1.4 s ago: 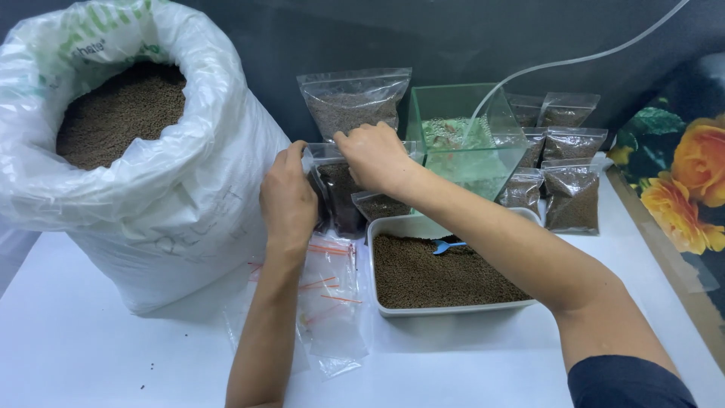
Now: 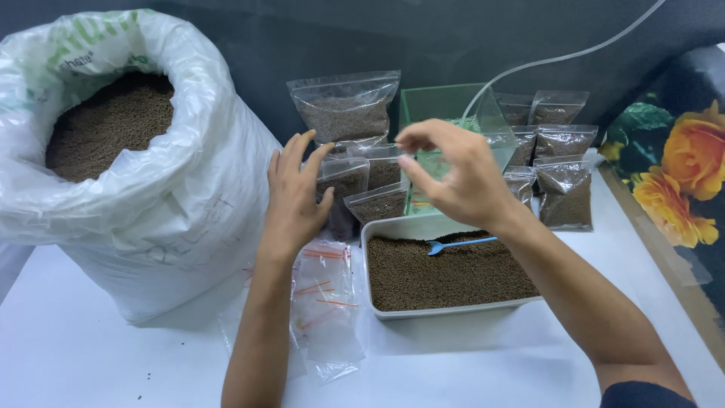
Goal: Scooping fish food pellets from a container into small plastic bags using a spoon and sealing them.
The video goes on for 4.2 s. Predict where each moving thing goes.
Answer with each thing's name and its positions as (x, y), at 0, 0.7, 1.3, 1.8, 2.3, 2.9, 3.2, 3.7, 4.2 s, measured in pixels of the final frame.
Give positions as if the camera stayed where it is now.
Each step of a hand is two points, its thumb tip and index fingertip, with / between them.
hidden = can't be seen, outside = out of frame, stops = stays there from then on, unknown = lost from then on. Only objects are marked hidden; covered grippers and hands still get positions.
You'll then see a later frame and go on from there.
blue plastic spoon: (462, 244) (478, 239) (459, 243) (461, 243) (461, 242) (468, 233) (450, 237) (465, 256) (483, 269)
clear zip bag filled with pellets: (342, 193) (349, 192) (349, 190) (351, 189) (361, 189) (363, 188) (356, 192) (348, 220) (348, 220)
left hand: (326, 194)/(331, 148) (342, 189)/(342, 166) (343, 181)/(343, 150) (346, 172)/(347, 163) (362, 169)/(362, 153) (353, 165)/(352, 137) (367, 174)/(371, 155) (420, 221)/(432, 198) (434, 254)/(438, 225)
right hand: (402, 160)/(399, 146) (525, 217)/(539, 219) (476, 197)/(471, 194) (471, 218)/(468, 200) (473, 217)/(466, 200) (481, 210)/(471, 198) (470, 218)/(457, 208) (474, 234)/(462, 231) (492, 258)/(493, 234)

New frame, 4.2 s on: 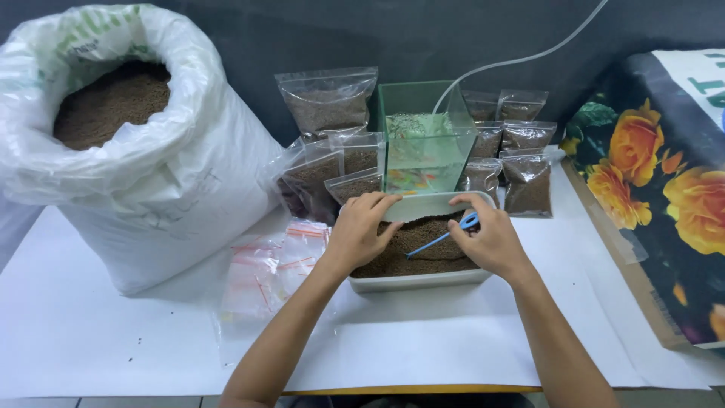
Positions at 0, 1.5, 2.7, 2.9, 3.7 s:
white rectangular tub of pellets: (420, 244) (422, 242) (448, 241) stops
empty clear zip bags with red seals: (272, 278) (272, 278) (272, 278) (300, 275) (252, 288)
left hand: (397, 221)/(401, 196) (387, 210)/(389, 202) (313, 220)/(310, 209) (292, 247)/(289, 227) (240, 278)/(228, 265)
right hand: (448, 227)/(450, 207) (463, 222)/(462, 211) (349, 232)/(348, 211) (317, 253)/(309, 231) (270, 262)/(262, 247)

